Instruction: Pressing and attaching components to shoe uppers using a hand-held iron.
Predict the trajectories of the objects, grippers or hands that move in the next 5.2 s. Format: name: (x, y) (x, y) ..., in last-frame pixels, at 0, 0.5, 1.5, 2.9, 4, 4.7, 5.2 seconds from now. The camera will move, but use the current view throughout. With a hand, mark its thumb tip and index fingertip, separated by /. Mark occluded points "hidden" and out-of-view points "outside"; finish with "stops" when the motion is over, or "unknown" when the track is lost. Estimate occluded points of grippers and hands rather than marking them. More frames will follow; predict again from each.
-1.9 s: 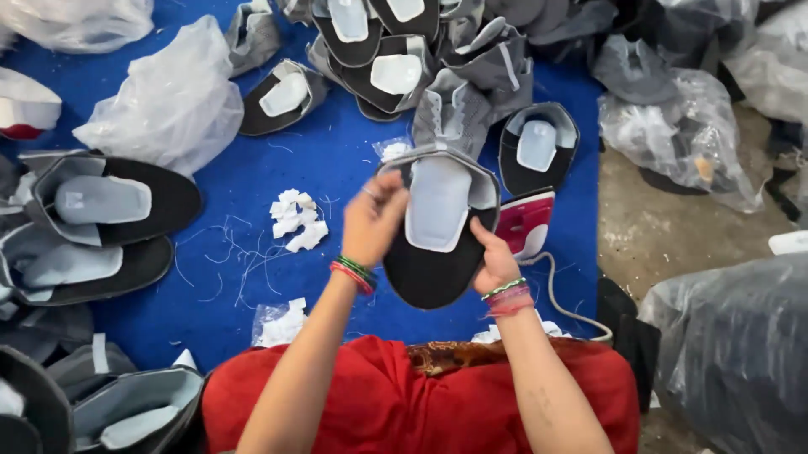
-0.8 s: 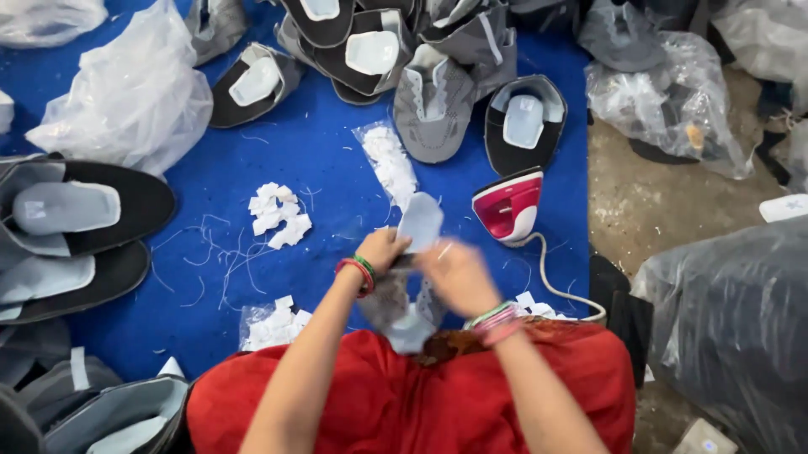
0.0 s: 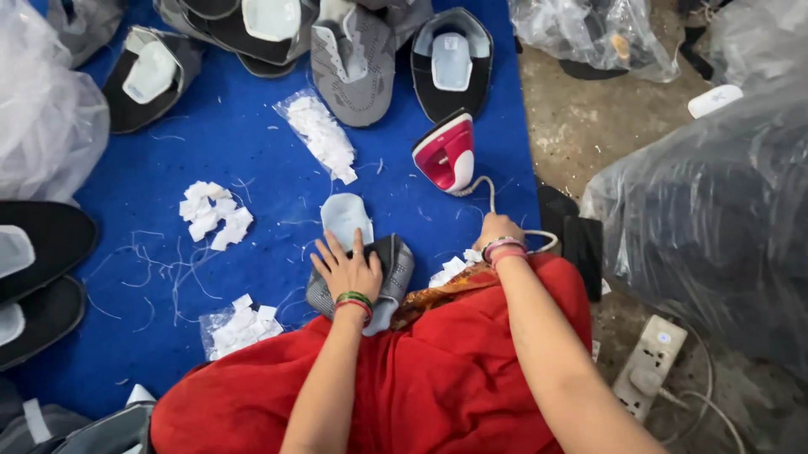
pink and white iron: (446, 154) (446, 154) (446, 154) (446, 154) (446, 154) (374, 187) (389, 188)
gray and black shoe upper: (360, 267) (366, 269) (368, 279) (376, 283) (369, 275) stops
small white label: hidden (450, 239) (366, 213) (372, 220) (363, 213) stops
left hand: (372, 254)/(353, 229) (383, 257)/(361, 232) (378, 249)/(361, 228) (388, 252)/(369, 226) (380, 246)/(360, 217) (382, 247)/(361, 216) (405, 273)/(376, 242)
right hand: (477, 248)/(488, 231) (452, 235)/(454, 232) (376, 214)/(379, 210) (382, 220)/(381, 217) (428, 220)/(439, 213) (376, 194)/(402, 171) (368, 207)/(389, 185)

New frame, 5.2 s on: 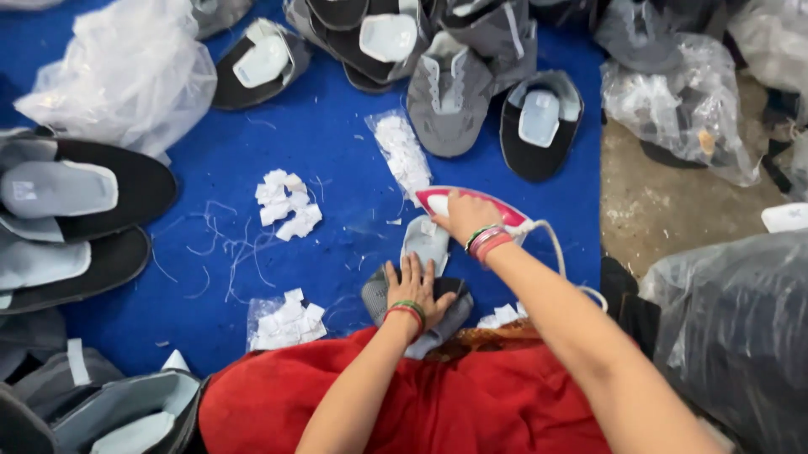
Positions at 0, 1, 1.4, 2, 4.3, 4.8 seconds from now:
pink and white iron: (473, 211) (480, 234) (466, 219) (481, 243) (538, 221) (538, 221)
gray and black shoe upper: (73, 189) (73, 189) (73, 189) (73, 189) (29, 216) (151, 276)
left hand: (451, 295)/(426, 258) (463, 308)/(429, 256) (463, 307)/(430, 255) (462, 309)/(428, 253) (71, 280)/(80, 271) outside/(5, 279)
right hand: (430, 221)/(454, 205) (449, 237)/(468, 219) (432, 226)/(453, 211) (448, 242)/(466, 220) unknown

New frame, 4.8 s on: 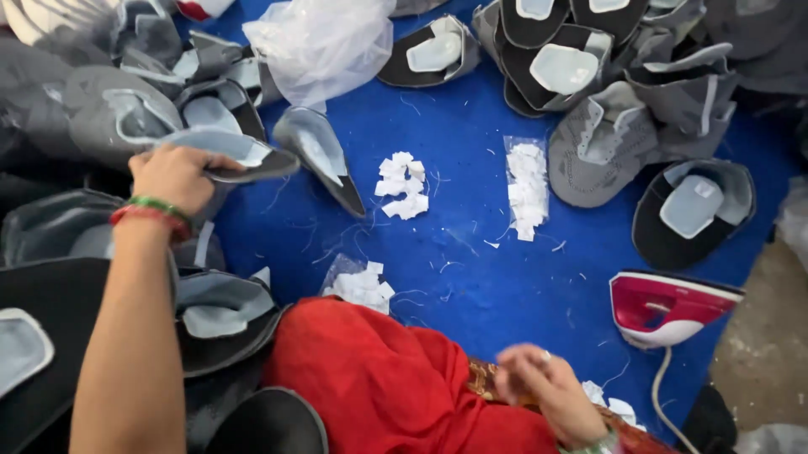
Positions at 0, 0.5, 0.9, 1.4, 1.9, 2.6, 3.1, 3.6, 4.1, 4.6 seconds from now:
gray and black shoe upper: (221, 155) (446, 235) (539, 236) (505, 314) (500, 327) (495, 335) (491, 325) (499, 333) (491, 332) (491, 330)
small white label: hidden hidden hidden hidden hidden hidden (464, 218) (518, 262) stops
left hand: (206, 183)/(238, 173) (381, 305)/(429, 286) (537, 268)/(546, 242) (500, 276)/(488, 270) (417, 220)/(416, 211) (419, 204)/(419, 202) (455, 218)/(457, 214) (512, 261)/(511, 257) (491, 288)/(509, 268) (488, 291)/(507, 267)
right hand: (519, 363)/(499, 365) (509, 255)/(470, 237) (605, 249)/(576, 232) (492, 350)/(492, 330) (498, 347)/(482, 325) (488, 346)/(488, 324) (495, 332)/(522, 280) (495, 334)/(522, 269) (497, 333)/(518, 271) (612, 335)/(649, 350)

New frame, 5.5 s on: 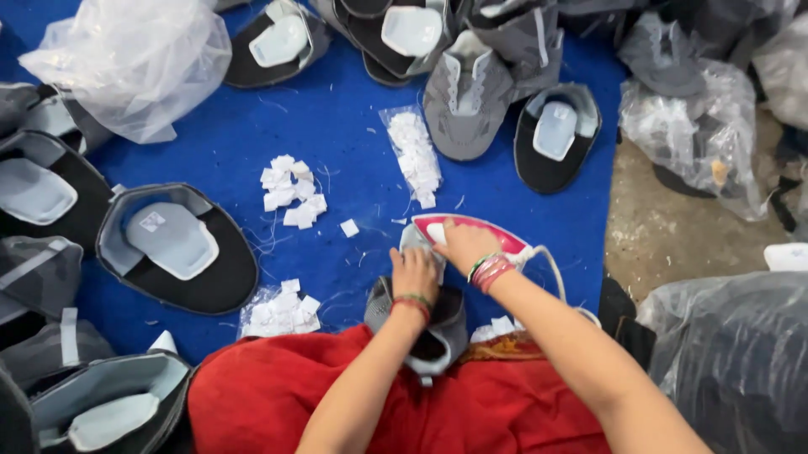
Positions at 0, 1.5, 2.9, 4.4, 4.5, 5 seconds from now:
pink and white iron: (471, 240) (470, 254) (562, 219) (577, 236) stops
gray and black shoe upper: (175, 247) (175, 247) (175, 247) (175, 247) (175, 247) (202, 255)
left hand: (424, 269)/(426, 244) (462, 329)/(434, 271) (464, 325)/(437, 266) unknown
right hand: (437, 249)/(453, 222) (434, 256)/(448, 227) (555, 225)/(571, 223) (502, 311)/(497, 308) (501, 317)/(497, 315) (477, 329)/(475, 323)

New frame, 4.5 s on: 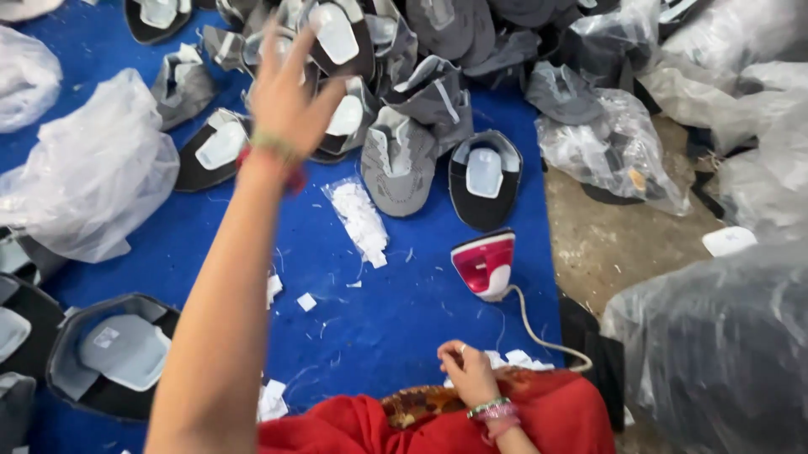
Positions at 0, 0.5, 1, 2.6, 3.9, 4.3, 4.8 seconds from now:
gray and black shoe upper: (116, 354) (130, 358) (335, 262) hidden hidden hidden hidden
gray and black shoe upper: hidden hidden hidden hidden (274, 340) (365, 285) (395, 346)
left hand: (333, 80)/(299, 32) (106, 381)/(36, 414) (280, 244)/(275, 237) (42, 400)/outside (173, 222)/(192, 221) (286, 247)/(279, 236) (394, 305)/(385, 314)
right hand: (443, 353)/(440, 351) (419, 371)/(418, 365) (405, 285)/(378, 271) (457, 124)/(456, 111) (415, 306)/(370, 318) (411, 284)/(376, 287) (412, 316)/(410, 298)

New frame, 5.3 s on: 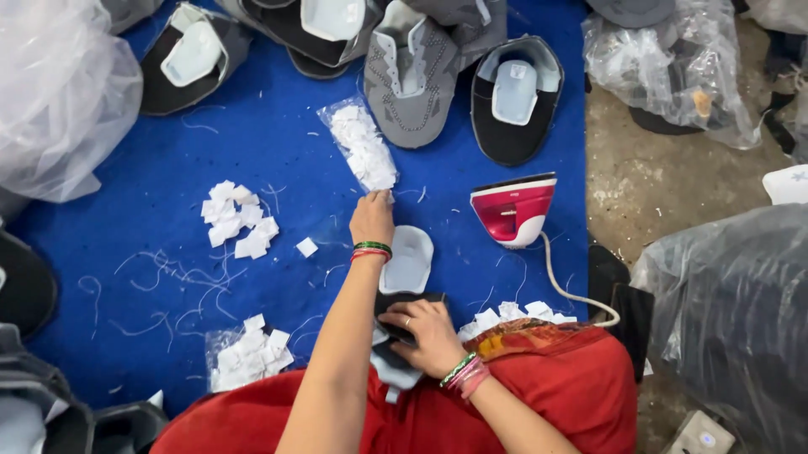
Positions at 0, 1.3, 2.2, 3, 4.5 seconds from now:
pink and white iron: (514, 211) (514, 211) (514, 211) (453, 244) (447, 228)
small white label: (389, 197) (409, 236) stops
left hand: (387, 205)/(389, 193) (401, 234)/(400, 229) (388, 271)/(403, 238) (412, 282)/(413, 258) (441, 324)/(414, 276)
right hand: (397, 351)/(382, 318) (399, 308)/(412, 243) (505, 246)/(537, 239) (417, 250)/(438, 228) (412, 236)/(433, 214)

